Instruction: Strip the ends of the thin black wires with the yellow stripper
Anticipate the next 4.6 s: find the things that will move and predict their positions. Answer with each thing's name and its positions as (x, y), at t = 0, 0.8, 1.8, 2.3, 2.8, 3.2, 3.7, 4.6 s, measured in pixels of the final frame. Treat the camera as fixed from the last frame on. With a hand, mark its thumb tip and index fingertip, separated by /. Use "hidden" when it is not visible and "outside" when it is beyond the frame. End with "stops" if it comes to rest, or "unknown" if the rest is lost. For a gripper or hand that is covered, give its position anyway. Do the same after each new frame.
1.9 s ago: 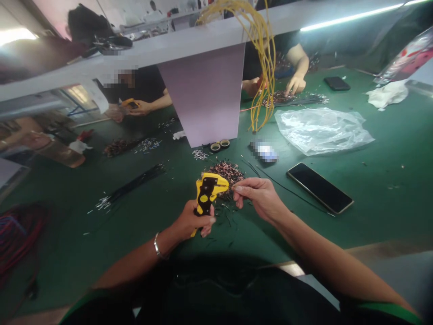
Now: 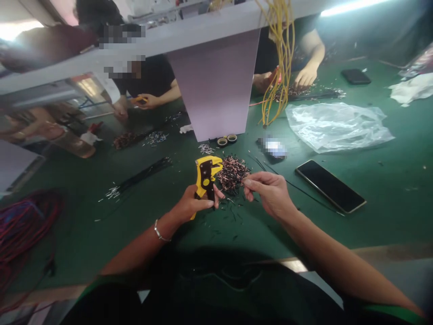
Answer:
yellow and black wire stripper: (206, 175) (210, 182) (218, 188) (217, 189) (218, 189) (217, 187) (212, 182) (211, 185)
short thin black wire: (242, 182) (239, 185) (227, 196) (226, 197) (227, 197) (228, 196) (228, 188) (237, 181)
left hand: (215, 204)/(219, 195) (216, 214)/(225, 197) (225, 219)/(227, 215) (228, 215)/(225, 217) (228, 214)/(221, 216) (225, 209)/(217, 210) (220, 215)/(222, 206) (211, 221)/(222, 206)
right hand: (243, 182)/(245, 184) (243, 186)/(239, 191) (233, 201)/(226, 201) (231, 203)/(226, 202) (229, 203)/(224, 204) (232, 198)/(226, 200) (231, 191)/(226, 191) (242, 182)/(242, 186)

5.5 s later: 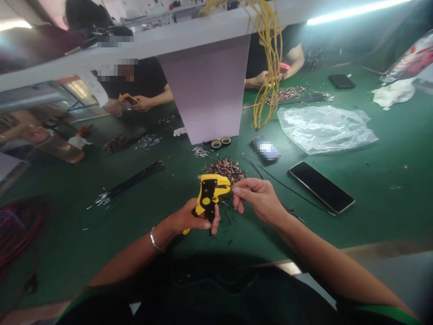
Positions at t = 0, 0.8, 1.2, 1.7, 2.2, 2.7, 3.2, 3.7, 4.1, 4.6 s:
yellow and black wire stripper: (207, 194) (209, 195) (203, 187) (198, 178) (191, 175) (200, 180) (206, 186) (214, 191) (215, 193) (215, 195)
short thin black wire: (230, 187) (232, 187) (231, 185) (221, 203) (226, 195) (224, 191) (228, 195) (224, 198) stops
left hand: (212, 227)/(218, 217) (218, 225)/(214, 220) (212, 220)/(212, 212) (211, 205)/(211, 199) (206, 203)/(207, 196) (208, 211)/(215, 194) (212, 218)/(219, 202) (219, 223)/(223, 216) (221, 221)/(222, 218) (222, 219)/(218, 216)
right hand: (234, 190)/(235, 194) (234, 188)/(235, 192) (235, 187)/(235, 190) (225, 205)/(224, 210) (227, 198)/(229, 201) (230, 193)/(228, 193) (231, 193)/(233, 202) (225, 198)/(230, 207) (225, 200)/(229, 207) (223, 201)/(227, 208)

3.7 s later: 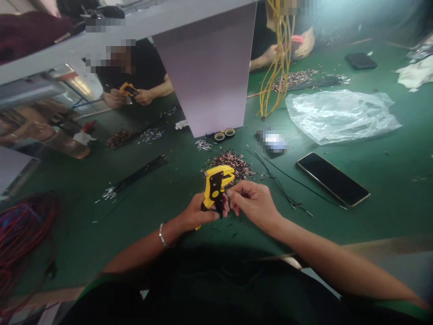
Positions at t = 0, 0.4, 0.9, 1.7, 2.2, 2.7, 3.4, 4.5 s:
yellow and black wire stripper: (216, 185) (217, 187) (217, 189) (210, 178) (206, 179) (208, 179) (210, 182) (213, 186)
short thin black wire: (227, 191) (225, 192) (225, 193) (230, 186) (228, 185) (231, 181) (229, 187) (234, 181)
left hand: (222, 217)/(226, 209) (224, 215)/(225, 212) (225, 213)/(220, 210) (220, 208)/(218, 202) (215, 212)/(220, 203) (211, 213)/(220, 201) (214, 218)/(221, 206) (212, 220)/(223, 212)
right hand: (228, 192)/(233, 201) (228, 194)/(231, 201) (225, 195)/(230, 202) (228, 187)/(229, 190) (231, 185)/(228, 186) (233, 183)/(232, 181) (230, 189)/(234, 191) (237, 181)/(238, 182)

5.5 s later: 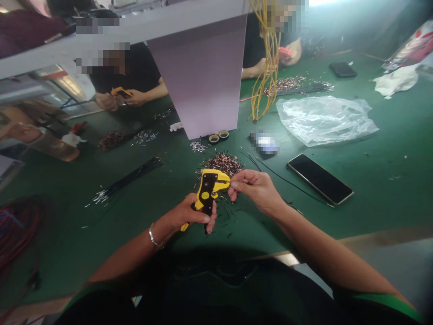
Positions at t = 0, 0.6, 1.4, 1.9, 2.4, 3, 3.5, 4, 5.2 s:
yellow and black wire stripper: (207, 190) (205, 185) (195, 174) (195, 176) (201, 182) (208, 189) (209, 191) (211, 193) (200, 181)
short thin black wire: (229, 182) (229, 181) (217, 199) (213, 204) (225, 192) (219, 194) (220, 197) (219, 198) (220, 193)
left hand: (211, 222)/(214, 215) (214, 218)/(208, 215) (211, 203)/(211, 196) (213, 205)/(211, 199) (212, 215)/(216, 201) (219, 220)/(221, 209) (220, 218)/(220, 217) (221, 216)/(219, 219) (213, 207)/(213, 197)
right hand: (231, 184)/(233, 185) (231, 185)/(233, 184) (221, 201)/(219, 204) (216, 205)/(216, 208) (228, 191)/(227, 195) (222, 195)/(225, 204) (224, 196)/(222, 204) (223, 197)/(223, 205) (224, 193)/(222, 199)

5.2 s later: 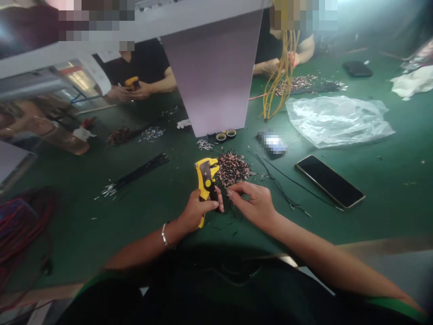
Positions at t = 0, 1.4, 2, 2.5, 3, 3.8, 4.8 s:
yellow and black wire stripper: (206, 178) (180, 168) (157, 162) (150, 162) (156, 162) (163, 161) (169, 162)
short thin black wire: (227, 190) (207, 150) hidden hidden hidden hidden hidden
left hand: (218, 204)/(218, 194) (196, 185)/(197, 177) (180, 176)/(178, 168) (178, 179)/(176, 171) (182, 179)/(180, 170) (185, 179)/(183, 171) (189, 180)/(187, 172)
right hand: (230, 190)/(228, 196) (216, 153)/(206, 152) (220, 184)/(211, 185) (217, 245)/(208, 239) (226, 237)/(216, 228) (236, 191)/(231, 193) (236, 180)/(236, 182)

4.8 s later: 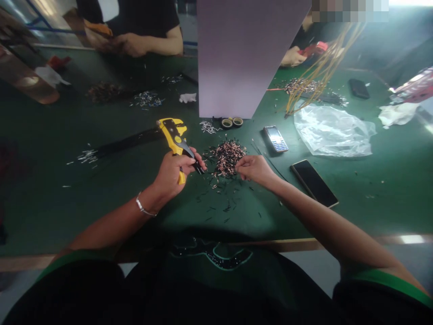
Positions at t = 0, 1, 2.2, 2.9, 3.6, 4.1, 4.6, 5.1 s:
yellow and black wire stripper: (176, 137) (179, 138) (188, 143) (199, 147) (206, 151) (208, 154) (211, 158) (214, 162)
long thin black wire: (277, 171) (277, 171) (298, 176) (298, 168) (300, 165) (299, 171) (310, 200) (321, 202)
left hand: (195, 161)/(194, 153) (197, 162)/(197, 153) (203, 166)/(203, 158) (207, 179)/(211, 166) (210, 184)/(216, 170) (213, 187)/(218, 172) (217, 188)/(221, 174) (219, 190)/(220, 177)
right hand: (236, 170)/(236, 172) (227, 176)/(217, 173) (280, 168)/(278, 168) (245, 166)/(243, 162) (246, 167)/(243, 166) (244, 175)/(243, 175) (236, 182)/(237, 182) (238, 180)/(237, 181)

